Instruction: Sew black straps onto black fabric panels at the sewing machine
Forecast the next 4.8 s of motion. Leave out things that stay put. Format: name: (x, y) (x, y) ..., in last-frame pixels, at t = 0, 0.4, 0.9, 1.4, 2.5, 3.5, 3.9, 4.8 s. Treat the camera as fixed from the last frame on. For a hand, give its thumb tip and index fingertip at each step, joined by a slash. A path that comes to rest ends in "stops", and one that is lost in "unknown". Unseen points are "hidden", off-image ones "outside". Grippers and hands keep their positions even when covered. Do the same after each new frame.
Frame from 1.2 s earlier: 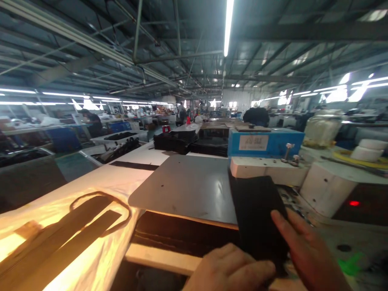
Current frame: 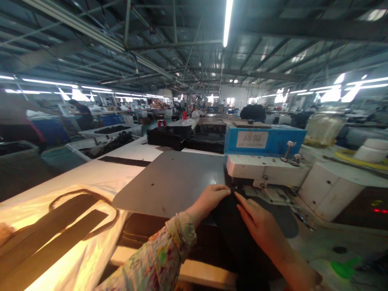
black fabric panel with strap: (238, 233) (238, 233) (248, 232) (249, 231) (254, 231) (249, 228) (247, 224) (242, 216)
left hand: (231, 193)/(231, 197) (231, 193)/(234, 198) (230, 196)/(232, 194) (236, 201)/(235, 196) (240, 207)/(236, 194) stops
right hand: (242, 208)/(233, 194) (247, 213)/(233, 197) (241, 197)/(232, 192) (241, 194)/(235, 189) (240, 190)/(235, 188) stops

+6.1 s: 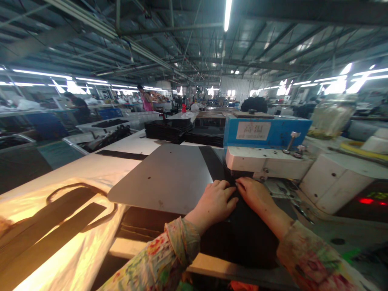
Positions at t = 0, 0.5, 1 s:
black fabric panel with strap: (224, 173) (220, 168) (215, 163)
left hand: (239, 200)/(237, 190) (238, 200)/(238, 191) (232, 194)/(234, 188)

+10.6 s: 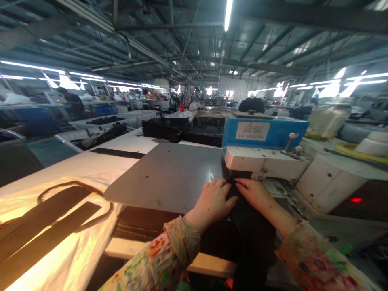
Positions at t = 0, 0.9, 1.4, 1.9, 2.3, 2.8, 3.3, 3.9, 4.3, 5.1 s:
black fabric panel with strap: (250, 225) (249, 221) (247, 219) (244, 216) (242, 212) (239, 206) (235, 195) (226, 178) (221, 173) (214, 164)

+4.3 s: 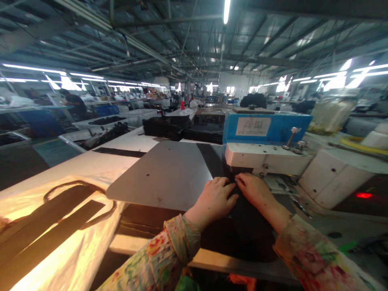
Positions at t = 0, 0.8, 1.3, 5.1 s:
black fabric panel with strap: (221, 170) (214, 162) (211, 157) hidden
left hand: (239, 197)/(237, 186) (232, 191)/(235, 185) (223, 180)/(224, 180) unknown

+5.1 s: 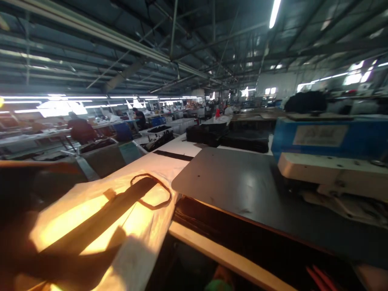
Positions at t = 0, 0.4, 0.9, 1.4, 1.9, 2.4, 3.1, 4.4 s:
black strap: hidden (225, 260) (255, 255) (337, 241) (320, 244) (318, 241) (321, 241) (310, 229)
black fabric panel: hidden hidden hidden (349, 251) (342, 266) (341, 268) (343, 267) (336, 261)

